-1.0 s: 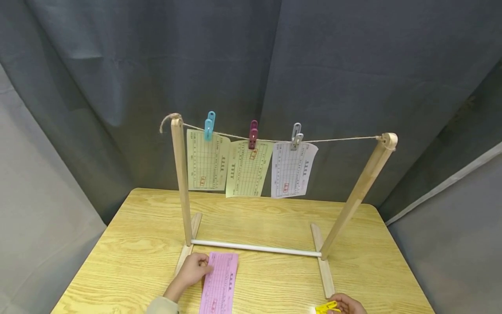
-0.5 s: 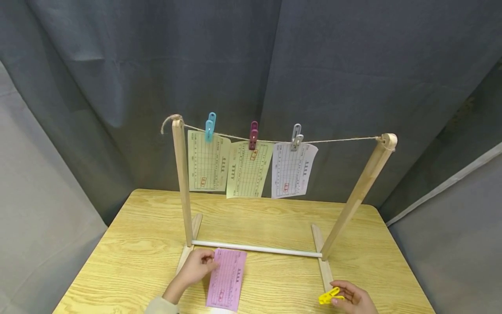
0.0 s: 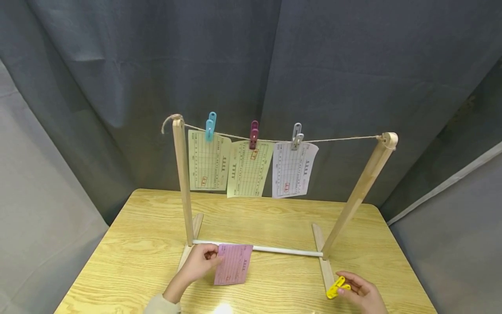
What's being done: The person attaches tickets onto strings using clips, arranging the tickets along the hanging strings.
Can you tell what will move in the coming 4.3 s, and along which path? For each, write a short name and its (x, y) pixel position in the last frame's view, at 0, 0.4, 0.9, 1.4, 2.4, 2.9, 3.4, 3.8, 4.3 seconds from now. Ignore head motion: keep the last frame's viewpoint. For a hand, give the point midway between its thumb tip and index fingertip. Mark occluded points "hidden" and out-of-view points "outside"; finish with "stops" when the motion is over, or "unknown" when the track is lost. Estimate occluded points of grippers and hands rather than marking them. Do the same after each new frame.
pink ticket: (233, 264) (239, 257) (252, 247) (264, 238) (289, 228) (299, 226) (315, 213) (326, 196) (333, 187)
yellow clip: (337, 288) (343, 277) (350, 264) (352, 244) (362, 216) (372, 200) (379, 177) (383, 156) (383, 135)
left hand: (228, 257) (233, 249) (246, 239) (256, 232) (280, 218) (289, 218) (304, 203) (315, 189) (323, 177)
right hand: (342, 275) (346, 266) (353, 252) (357, 236) (367, 210) (377, 192) (387, 171) (390, 150) (390, 129)

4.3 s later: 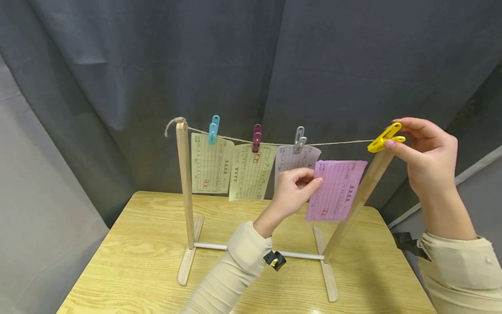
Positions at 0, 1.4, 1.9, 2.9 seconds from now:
pink ticket: (336, 190) (344, 178) (343, 174) (342, 173)
yellow clip: (385, 139) (368, 130) (363, 134) (359, 138)
left hand: (326, 180) (334, 166) (334, 164) (332, 162)
right hand: (392, 132) (377, 118) (368, 122) (363, 132)

